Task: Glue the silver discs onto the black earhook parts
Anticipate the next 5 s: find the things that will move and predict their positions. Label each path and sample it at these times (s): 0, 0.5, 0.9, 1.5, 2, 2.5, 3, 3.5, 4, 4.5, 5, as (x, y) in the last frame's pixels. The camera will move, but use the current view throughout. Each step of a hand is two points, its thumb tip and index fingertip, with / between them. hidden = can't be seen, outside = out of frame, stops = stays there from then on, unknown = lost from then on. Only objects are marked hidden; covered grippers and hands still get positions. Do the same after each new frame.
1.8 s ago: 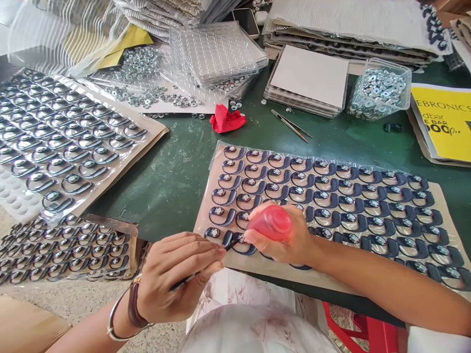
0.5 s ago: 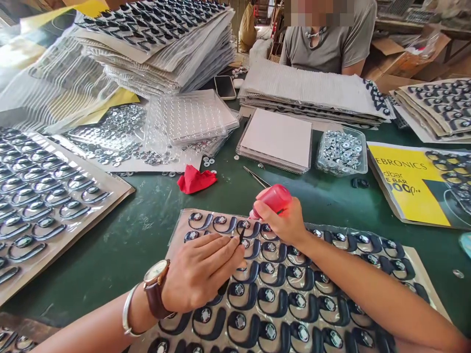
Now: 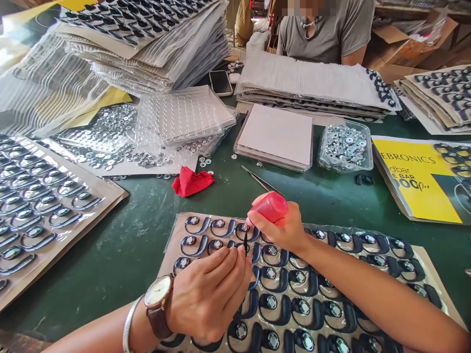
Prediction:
red glue bottle: (269, 209) (274, 206) (275, 205) (273, 204) (275, 205) (272, 211) (274, 225) (269, 230) (275, 226) stops
black tweezers: (244, 251) (236, 254) (236, 253) (231, 261) (218, 253) (210, 241) (231, 283) (238, 279) (238, 278) (236, 280) (224, 292)
left hand: (242, 295)/(253, 268) (238, 272)/(249, 257) (237, 271)/(247, 257) (235, 269)/(246, 255) (227, 251)/(241, 246) (225, 236)/(233, 235) (227, 310)/(240, 288) (228, 327)/(246, 296) (229, 322)/(245, 294) (223, 318)/(244, 293) (223, 300)/(241, 285)
right hand: (250, 216)/(254, 215) (255, 209)/(258, 213) (256, 208)/(259, 214) (254, 206)/(260, 217) (256, 206)/(263, 221) (252, 214)/(256, 218) (254, 231)/(258, 231) (248, 238)/(253, 235) (254, 232)/(258, 234) (254, 227)/(258, 235) (256, 228)/(259, 239)

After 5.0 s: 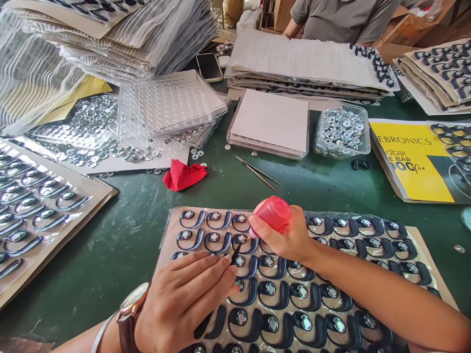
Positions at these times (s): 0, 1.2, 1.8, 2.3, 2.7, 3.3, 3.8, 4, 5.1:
red glue bottle: (271, 216) (271, 242) (265, 246) (269, 240) (267, 240) (268, 238) (267, 241) (272, 261) (267, 267)
black tweezers: (221, 285) (224, 297) (232, 298) (231, 298) (231, 299) (208, 311) (188, 322) outside (231, 341)
left hand: (220, 293)/(238, 276) (219, 331)/(232, 305) (221, 340)/(236, 313) (222, 338)/(237, 314) (221, 339)/(237, 314) (210, 309)/(230, 296) (208, 318)/(224, 305) outside/(229, 344) outside
right hand: (251, 219)/(255, 230) (245, 256)/(258, 250) (241, 256)/(247, 252) (246, 248)/(253, 248) (245, 248)/(252, 252) (247, 247)/(252, 253) (242, 267)/(253, 261) (244, 280)/(256, 272) (242, 279)/(252, 278)

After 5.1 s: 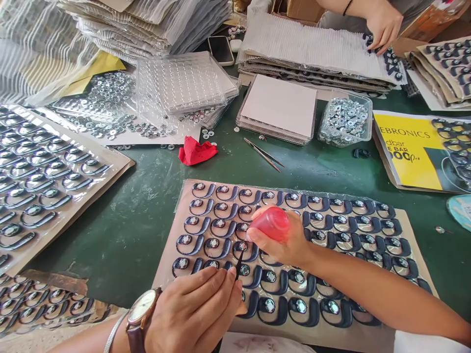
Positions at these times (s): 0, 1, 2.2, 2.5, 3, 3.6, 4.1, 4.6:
red glue bottle: (269, 225) (268, 231) (272, 258) (278, 256) (276, 248) (275, 257) (278, 264) (275, 267)
black tweezers: (236, 277) (207, 272) (233, 323) (233, 323) (231, 323) (212, 316) (200, 304) (202, 296)
left hand: (230, 310)/(242, 288) (221, 267)/(232, 265) (231, 350)/(242, 323) (230, 352)/(243, 323) outside/(242, 325) (224, 309)/(238, 305) (221, 291)/(230, 295) (221, 289)/(229, 294)
right hand: (248, 232)/(255, 234) (247, 242)/(253, 241) (248, 274)/(254, 261) (253, 267)/(260, 262) (253, 259)/(259, 264) (253, 270)/(259, 271) (253, 279)/(260, 272) (252, 280)/(259, 270)

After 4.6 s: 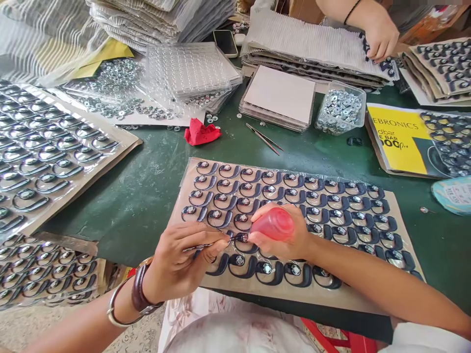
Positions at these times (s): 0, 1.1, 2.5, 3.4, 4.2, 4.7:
red glue bottle: (272, 225) (302, 149) (302, 149) (302, 149) (302, 149) (298, 156)
black tweezers: (206, 245) (129, 271) (249, 241) (233, 231) (231, 229) (227, 233)
red cloth: (201, 132) (189, 135) (262, 250) (255, 249) (269, 252) (266, 148)
left hand: (223, 242)/(230, 244) (137, 260)/(158, 252) (233, 239)/(243, 243) (234, 232)/(245, 238) (235, 232)/(241, 235) (227, 232)/(250, 227)
right hand: (251, 234)/(257, 228) (182, 126)/(195, 132) (264, 257)/(260, 250) (247, 236)/(243, 244) (264, 245)/(254, 238) (274, 143)/(265, 133)

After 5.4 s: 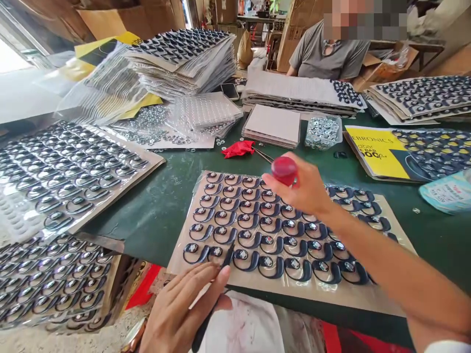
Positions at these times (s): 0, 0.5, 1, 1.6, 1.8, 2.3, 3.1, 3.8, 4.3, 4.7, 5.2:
red glue bottle: (284, 172) (269, 222) (264, 234) (265, 231) (266, 228) (267, 226) (268, 227) (265, 233) (282, 217) (322, 193) (304, 248)
black tweezers: (216, 295) (223, 302) (235, 286) (234, 286) (235, 283) (232, 288) (218, 290) (210, 273) (209, 283) (230, 292) (256, 303)
left hand: (216, 297)/(231, 272) (231, 310)/(239, 286) (239, 312)/(243, 291) (238, 311)/(241, 289) (238, 310)/(241, 288) (237, 304)/(239, 287) (229, 280)/(238, 276) (223, 265)/(234, 266) (223, 272)/(233, 272) unknown
right hand: (269, 175)/(274, 176) (250, 224)/(255, 234) (241, 242)/(250, 244) (244, 237)/(252, 241) (246, 235)/(252, 238) (248, 231)/(254, 235) (250, 230)/(256, 242) (245, 241)/(252, 248) (267, 221)/(264, 226) (313, 184)/(303, 193) (283, 254)/(286, 244)

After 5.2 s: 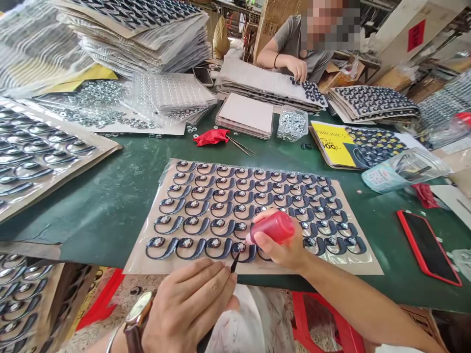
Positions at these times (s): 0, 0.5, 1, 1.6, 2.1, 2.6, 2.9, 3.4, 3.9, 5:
red glue bottle: (272, 228) (269, 232) (275, 224) (272, 221) (273, 222) (282, 227) (318, 188) (268, 195) (265, 202) (268, 197)
black tweezers: (224, 289) (235, 276) (235, 274) (234, 274) (226, 281) (215, 267) (220, 267) (227, 254) (239, 258) (237, 250)
left hand: (234, 300)/(240, 282) (240, 298)/(243, 281) (239, 294)/(241, 279) (239, 292)/(242, 279) (235, 280)/(240, 273) (226, 257)/(238, 259) (230, 267)/(243, 261) (240, 253)/(244, 242) (249, 258)/(251, 247) (247, 249)/(248, 240)
right hand: (253, 237)/(256, 227) (249, 240)/(253, 234) (255, 226)/(258, 228) (253, 223)/(255, 229) (255, 225)/(255, 232) (259, 234)/(265, 232) (318, 193)/(299, 197) (253, 201)/(254, 199) (247, 212)/(251, 206) (252, 198)/(256, 207)

